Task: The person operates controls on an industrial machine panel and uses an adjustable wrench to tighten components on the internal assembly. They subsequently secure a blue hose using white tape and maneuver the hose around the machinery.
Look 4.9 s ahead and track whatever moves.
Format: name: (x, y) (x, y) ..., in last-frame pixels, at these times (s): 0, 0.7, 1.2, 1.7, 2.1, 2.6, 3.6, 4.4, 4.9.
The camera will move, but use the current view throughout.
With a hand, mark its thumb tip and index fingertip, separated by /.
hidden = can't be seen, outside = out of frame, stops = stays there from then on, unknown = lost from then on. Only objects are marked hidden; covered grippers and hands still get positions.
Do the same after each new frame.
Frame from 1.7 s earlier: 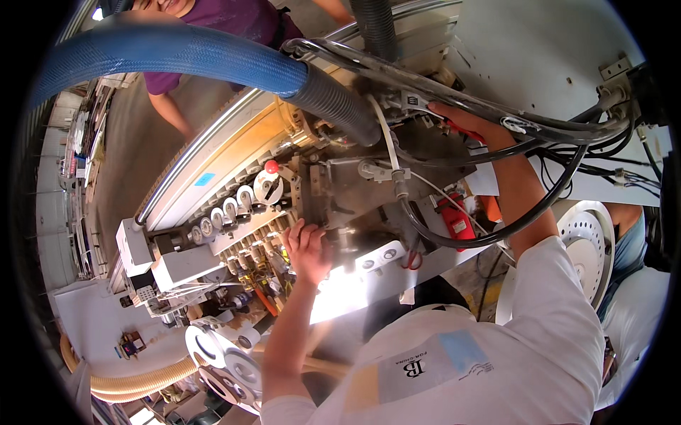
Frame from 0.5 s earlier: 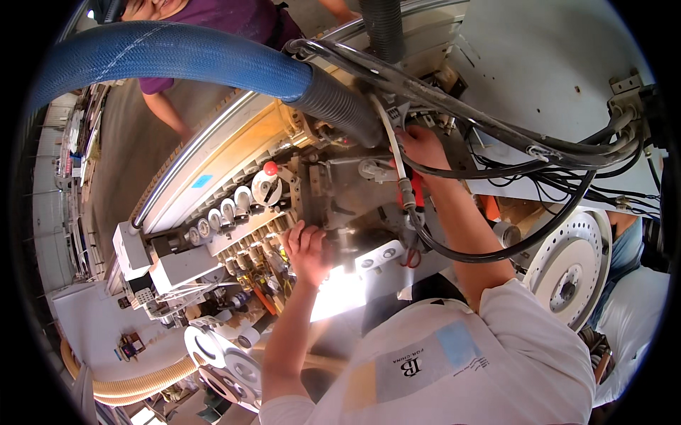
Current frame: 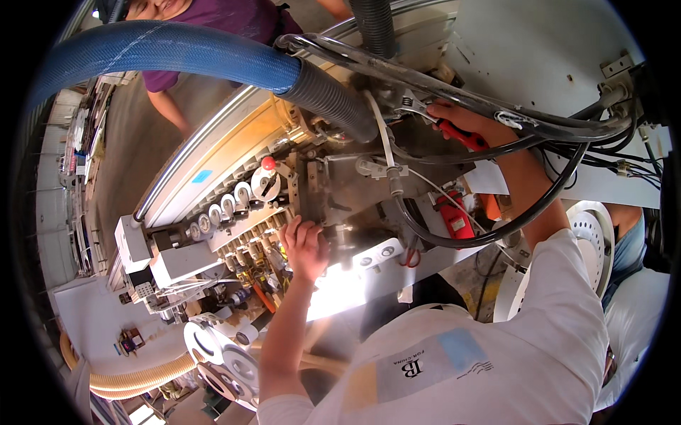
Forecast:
red-handled adjustable wrench: (449, 126) (409, 169) (391, 169) (452, 126) (440, 169) (392, 170) (440, 169) (430, 157) (457, 148)
right hand: (429, 107)/(430, 119) (402, 135)/(398, 146) (391, 129)/(389, 138) (434, 105)/(439, 121) (432, 132)/(428, 144) (390, 126)/(389, 135) (427, 138)/(427, 149) (406, 120)/(408, 131) (440, 123)/(440, 136)

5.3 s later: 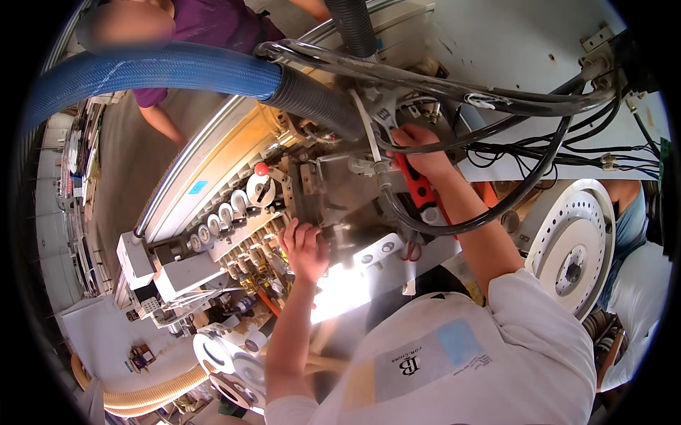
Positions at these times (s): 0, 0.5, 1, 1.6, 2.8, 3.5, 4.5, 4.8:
red-handled adjustable wrench: (408, 165) (383, 169) (437, 122) (439, 158) (430, 115) (408, 166) (432, 119) (438, 154)
right hand: (396, 131)/(394, 143) (382, 127)/(381, 140) (420, 105)/(418, 111) (427, 130)/(428, 144) (410, 98)/(417, 108) (394, 133)/(396, 144) (414, 100)/(419, 114) (425, 129)/(424, 140)

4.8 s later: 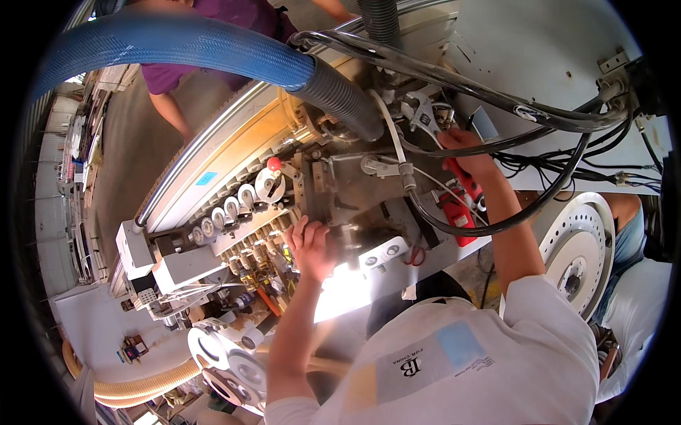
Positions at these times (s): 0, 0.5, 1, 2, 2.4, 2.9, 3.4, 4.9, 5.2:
red-handled adjustable wrench: (451, 159) (406, 170) (440, 136) (421, 171) (395, 175) (448, 129) (464, 150) (452, 124) (471, 156)
right hand: (440, 134)/(438, 145) (399, 131)/(398, 144) (423, 115)/(422, 122) (416, 134)/(413, 139) (389, 135)/(390, 141) (430, 107)/(425, 112) (448, 124)/(450, 137) (430, 104)/(436, 115) (458, 128)/(456, 138)

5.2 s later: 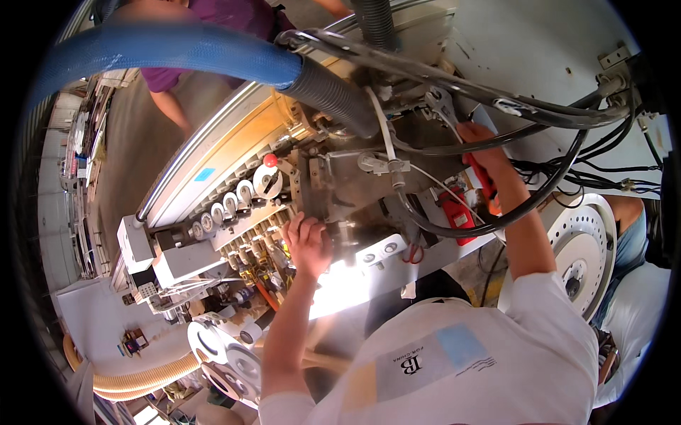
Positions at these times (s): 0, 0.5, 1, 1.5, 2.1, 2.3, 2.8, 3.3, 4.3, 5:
red-handled adjustable wrench: (468, 154) (440, 173) (443, 180) (432, 180) (422, 173) (421, 173) (422, 177) (437, 215) (329, 249) (306, 306)
dark blue hose with black end and metal fitting: (375, 22) (375, 22) (401, 24) (392, 14) (425, 11) (451, 15) (523, 35) hidden hidden hidden
left hand: (324, 234)/(323, 230) (382, 78)/(361, 46) outside (395, 47)/(358, 21) (381, 18)/(356, 12) (384, 18)/(373, 19) outside (372, 54)/(351, 34) (315, 268)/(308, 260) outside
right hand: (455, 126)/(453, 136) (439, 147)/(435, 158) (436, 144)/(433, 158) (428, 145)/(422, 154) (424, 144)/(418, 154) (422, 146)/(417, 156) (427, 145)/(421, 156) (439, 192)/(436, 202) (397, 367)/(394, 354) unknown

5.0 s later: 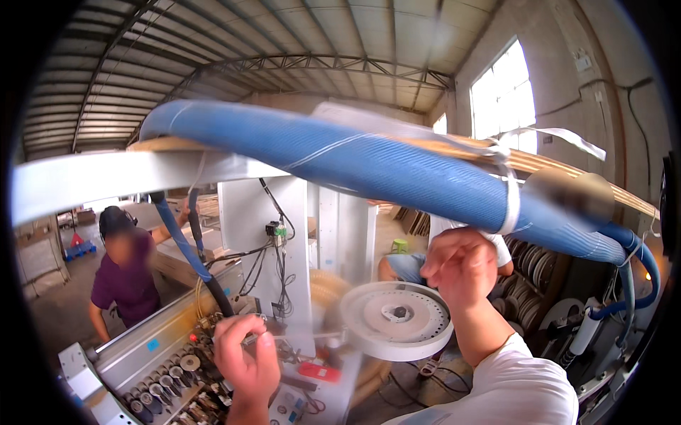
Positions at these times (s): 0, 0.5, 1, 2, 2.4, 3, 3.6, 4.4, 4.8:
dark blue hose with black end and metal fitting: (615, 234) (540, 198) (525, 203) (525, 203) (525, 203) (525, 203) (526, 216) (512, 217) (488, 203)
white tape strip: (511, 175) (457, 165) (472, 173) (486, 182) (498, 179) (496, 184) (460, 232) outside hidden
left hand: (261, 336)/(251, 322) (444, 151)/(450, 140) (477, 149)/(467, 145) (507, 171)/(497, 161) (503, 143)/(488, 113) (523, 208)/(512, 202) (500, 271)/(488, 271) outside outside
right hand: (483, 251)/(434, 241) (490, 263)/(480, 248) (521, 343)/(517, 336) (532, 164)/(527, 146) (556, 182)/(564, 176) (565, 186)/(573, 199) (531, 282)/(486, 246) (519, 256)/(507, 222) (474, 276)/(468, 254)

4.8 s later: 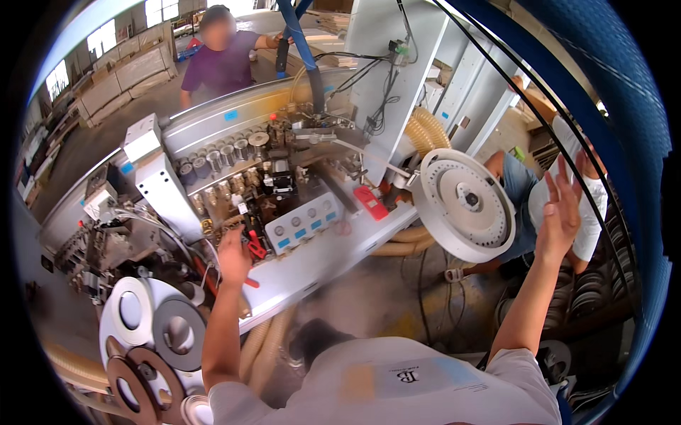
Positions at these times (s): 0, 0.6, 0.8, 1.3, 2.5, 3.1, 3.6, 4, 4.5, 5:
dark blue hose with black end and metal fitting: (606, 154) (555, 58) (534, 32) outside outside (522, 11) (535, 42) (546, 82) (518, 105) (487, 111)
left hand: (244, 244)/(243, 227) (331, 184)/(333, 169) (333, 138)/(335, 123) (331, 14)/outside outside (371, 131)/(369, 117) (369, 108)/(369, 93) (389, 72)/(389, 56) (449, 27)/(446, 17) (474, 18)/(462, 11)
right hand: (546, 205)/(557, 177) (532, 67)/(534, 48) (506, 37)/(511, 18) outside (512, 14)/(521, 0) (536, 35)/(534, 28) (528, 59)/(542, 47) (543, 127)/(551, 115) (507, 190)/(525, 175) (466, 262)/(480, 253)

